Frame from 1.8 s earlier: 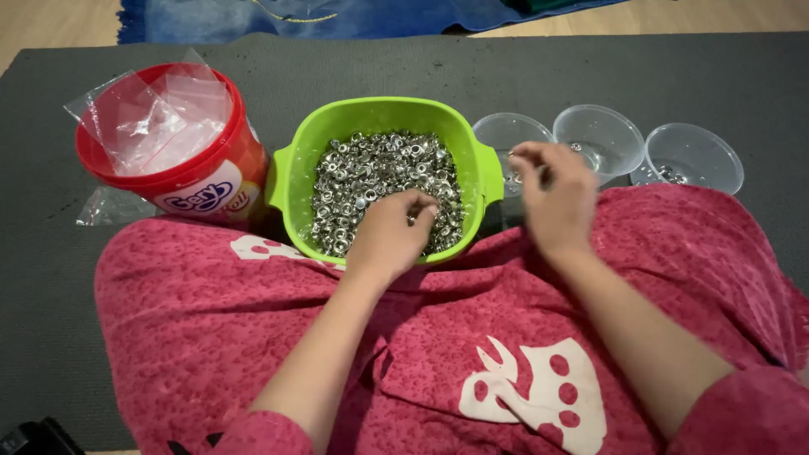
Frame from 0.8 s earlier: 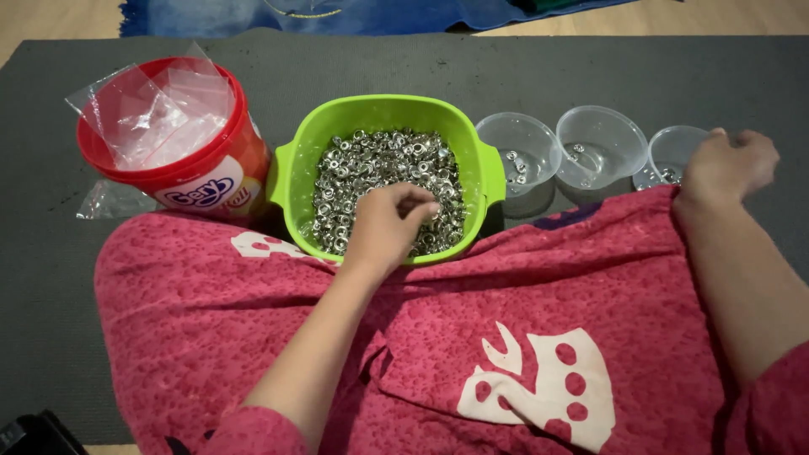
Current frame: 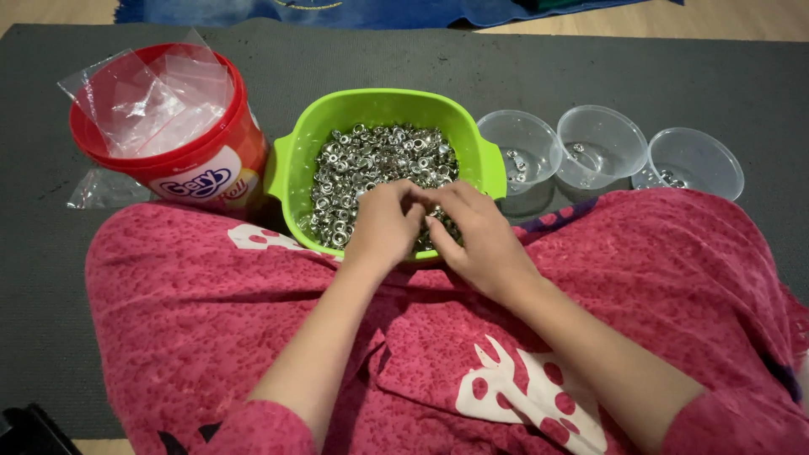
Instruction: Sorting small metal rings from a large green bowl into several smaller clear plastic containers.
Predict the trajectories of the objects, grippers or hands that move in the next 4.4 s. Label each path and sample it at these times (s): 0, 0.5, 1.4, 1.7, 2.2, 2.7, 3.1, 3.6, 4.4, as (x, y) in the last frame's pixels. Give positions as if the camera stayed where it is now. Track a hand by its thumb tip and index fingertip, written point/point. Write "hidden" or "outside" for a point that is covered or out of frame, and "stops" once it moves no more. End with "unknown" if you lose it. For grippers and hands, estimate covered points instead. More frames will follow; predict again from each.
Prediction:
small metal ring: hidden hidden (436, 200) (423, 187) (434, 190) (490, 168) (728, 122) hidden hidden
left hand: (421, 208)/(433, 204) (423, 187)/(434, 185) (431, 205)/(434, 202) (420, 190)/(419, 187) (425, 189)/(422, 182) (430, 217)/(436, 209) (427, 222)/(434, 227) (417, 202)/(424, 190) (425, 205)/(434, 209)
right hand: (428, 222)/(418, 199) (445, 199)/(438, 185) (527, 155)/(537, 129) (449, 190)/(461, 183) (421, 221)/(439, 185) (489, 169)/(491, 166) (719, 132)/(728, 123) (681, 138)/(696, 108) (436, 214)/(435, 210)

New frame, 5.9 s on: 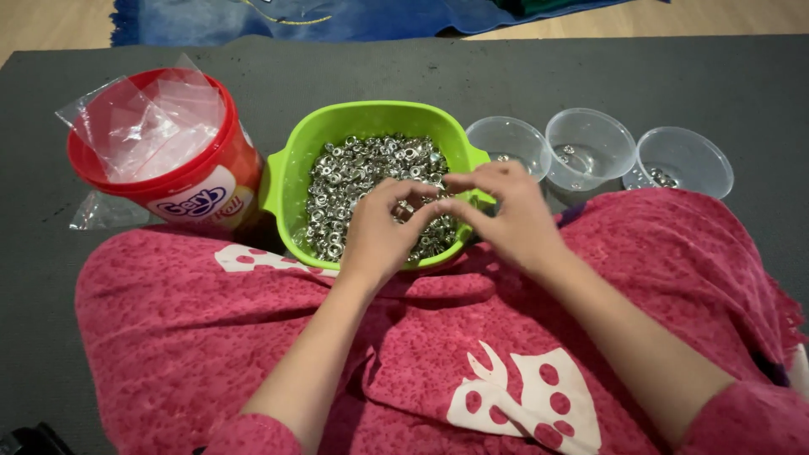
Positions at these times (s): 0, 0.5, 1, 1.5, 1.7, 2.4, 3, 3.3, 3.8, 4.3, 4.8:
small metal ring: (444, 192) (514, 162) (717, 134) hidden hidden hidden hidden hidden hidden hidden hidden
small metal ring: hidden hidden hidden (431, 206) (441, 207) (471, 189) hidden hidden hidden hidden hidden
small metal ring: hidden hidden hidden hidden hidden hidden hidden (441, 203) (429, 190) (523, 137) (584, 129)
left hand: (442, 209)/(438, 195) (434, 240)/(429, 232) (423, 227)/(427, 229) (427, 211)/(429, 211) (431, 213)/(438, 212) (433, 210)/(432, 207) (432, 215)/(438, 208) (431, 212)/(443, 202) (425, 209)/(426, 183) (429, 235)/(429, 221) (417, 224)/(425, 226)
right hand: (445, 202)/(443, 181) (514, 157)/(520, 152) (717, 149)/(719, 139) (568, 143)/(567, 122) (455, 216)/(454, 171) (474, 193)/(478, 179) (703, 142)/(737, 135) (520, 154)/(521, 137) (436, 201)/(434, 184) (526, 141)/(526, 133) (585, 139)/(590, 122)

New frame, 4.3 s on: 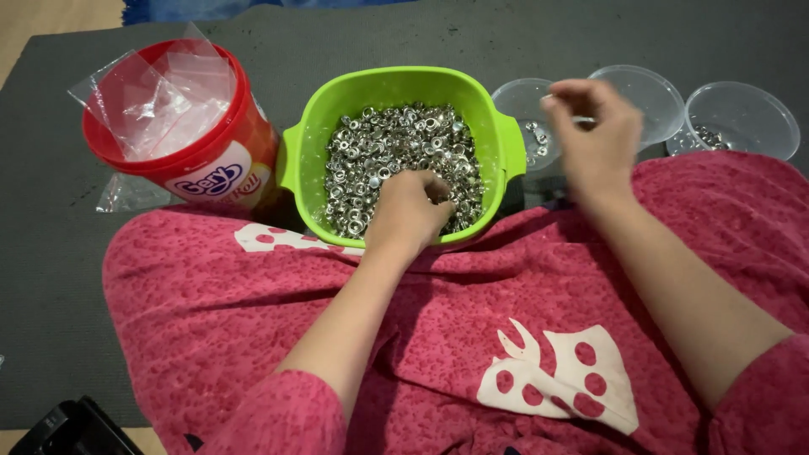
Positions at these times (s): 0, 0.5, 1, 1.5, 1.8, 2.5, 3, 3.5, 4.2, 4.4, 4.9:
small metal ring: (547, 99) (617, 86) hidden hidden hidden hidden hidden hidden hidden hidden hidden
small metal ring: hidden hidden (450, 171) (493, 142) (728, 69) hidden hidden hidden hidden hidden hidden
small metal ring: hidden hidden hidden hidden hidden (444, 172) (456, 184) (570, 104) (592, 113) (588, 115) (605, 71)
left hand: (446, 210)/(445, 195) (433, 199)/(441, 200) (442, 178)/(447, 176) (446, 196)/(446, 193) (442, 211)/(443, 219) (438, 179)/(443, 176) (438, 164)/(439, 176) (438, 214)/(439, 209) (433, 197)/(439, 187) (437, 193)/(443, 180) (432, 198)/(445, 178)
right hand: (550, 104)/(550, 95) (618, 98)/(624, 78) (485, 164)/(485, 141) (506, 147)/(501, 150) (736, 79)/(733, 77) (497, 163)/(500, 142) (458, 194)/(458, 182) (567, 109)/(578, 111) (603, 113)/(595, 121) (596, 113)/(590, 118) (611, 83)/(607, 69)

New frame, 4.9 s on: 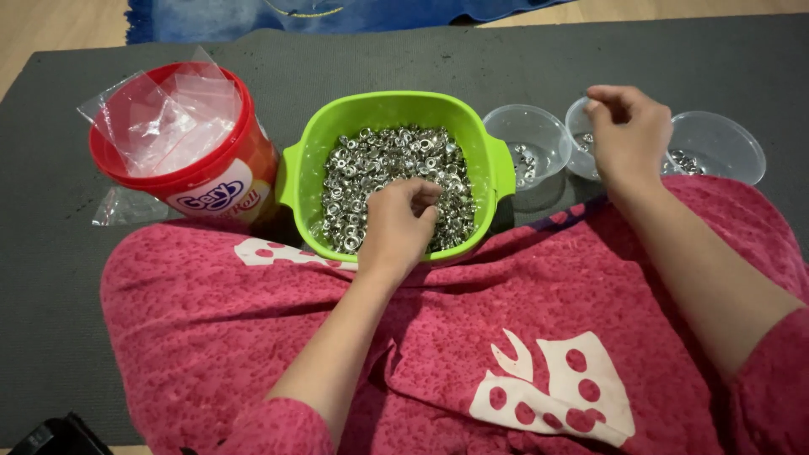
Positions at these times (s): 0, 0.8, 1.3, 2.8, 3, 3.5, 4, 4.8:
small metal ring: hidden hidden hidden hidden hidden (440, 191) (450, 198) (536, 142)
left hand: (428, 213)/(440, 194) (429, 214)/(442, 194) (430, 214)/(442, 195) (430, 213)/(443, 195) (429, 212)/(443, 193) (436, 207)/(438, 184) (435, 198)/(434, 180) (431, 194)/(430, 177)
right hand: (596, 108)/(592, 96) (530, 160)/(526, 137) (533, 178)/(531, 159) (667, 94)/(676, 81) (694, 90)/(687, 82) (440, 224)/(441, 195) (453, 208)/(455, 204) (534, 147)/(544, 145)

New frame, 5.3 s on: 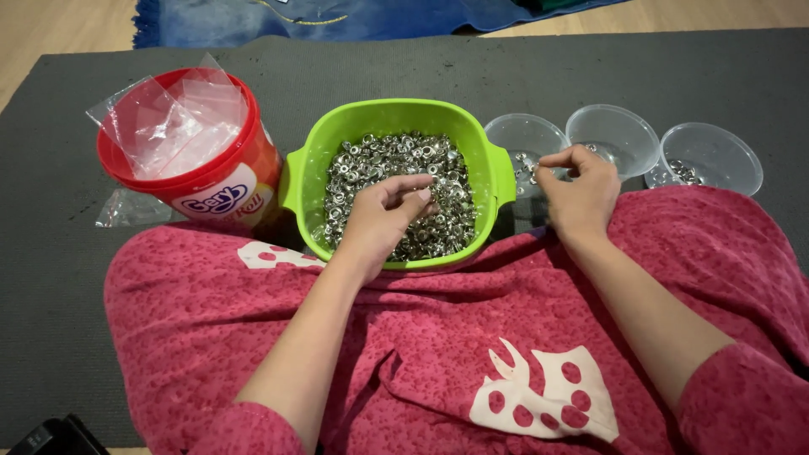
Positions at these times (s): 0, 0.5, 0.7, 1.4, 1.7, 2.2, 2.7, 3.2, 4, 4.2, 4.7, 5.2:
small metal ring: hidden hidden hidden (440, 203) (444, 203) (441, 210) (442, 214) (736, 138) hidden hidden hidden hidden
left hand: (426, 193)/(429, 175) (434, 203)/(430, 177) (432, 198)/(431, 178) (442, 195)/(438, 185) (440, 200)/(438, 186) (437, 198)/(435, 184) (437, 198)/(435, 184) (432, 197)/(440, 193) (441, 238)/(433, 218) (435, 241)/(435, 223) (440, 225)/(446, 222) (442, 208)/(450, 220)
right hand: (538, 173)/(545, 164) (536, 176)/(545, 171) (523, 166)/(532, 159) (444, 215)/(443, 199) (449, 211)/(453, 204) (443, 216)/(444, 211) (445, 222)/(452, 220) (746, 149)/(744, 145) (717, 129)/(733, 137) (643, 134)/(643, 138) (447, 229)/(442, 205) (448, 223)/(451, 199)

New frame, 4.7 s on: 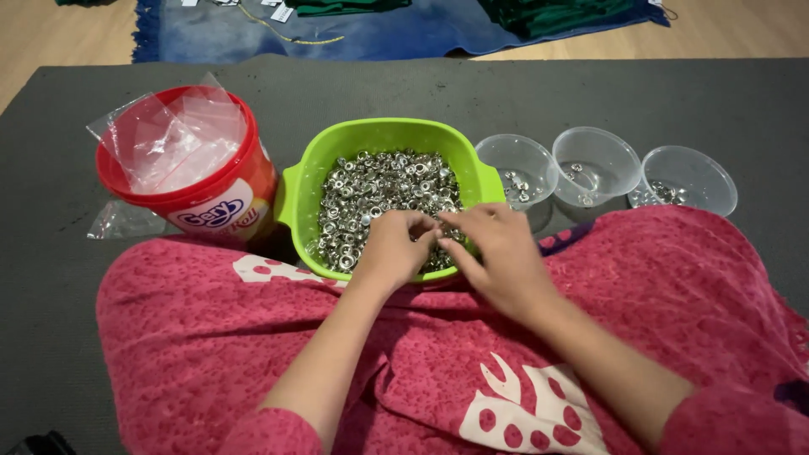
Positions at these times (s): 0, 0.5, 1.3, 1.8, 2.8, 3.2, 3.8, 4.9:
small metal ring: (437, 226) (445, 218) (714, 138) hidden hidden hidden hidden hidden
small metal ring: hidden hidden hidden (441, 226) (661, 132) (681, 134) (584, 156) hidden
left hand: (437, 238)/(442, 235) (439, 222)/(446, 234) (417, 249)/(428, 252) (437, 231)/(433, 231) (426, 249)/(435, 253) (448, 258)/(434, 250) (424, 237)/(430, 232) (427, 207)/(426, 194)
right hand: (444, 243)/(439, 219) (445, 237)/(448, 213) (706, 152)/(719, 143) (526, 172)/(527, 156) (643, 134)/(670, 126) (670, 133)/(682, 131) (598, 158)/(590, 162) (445, 239)/(445, 214)

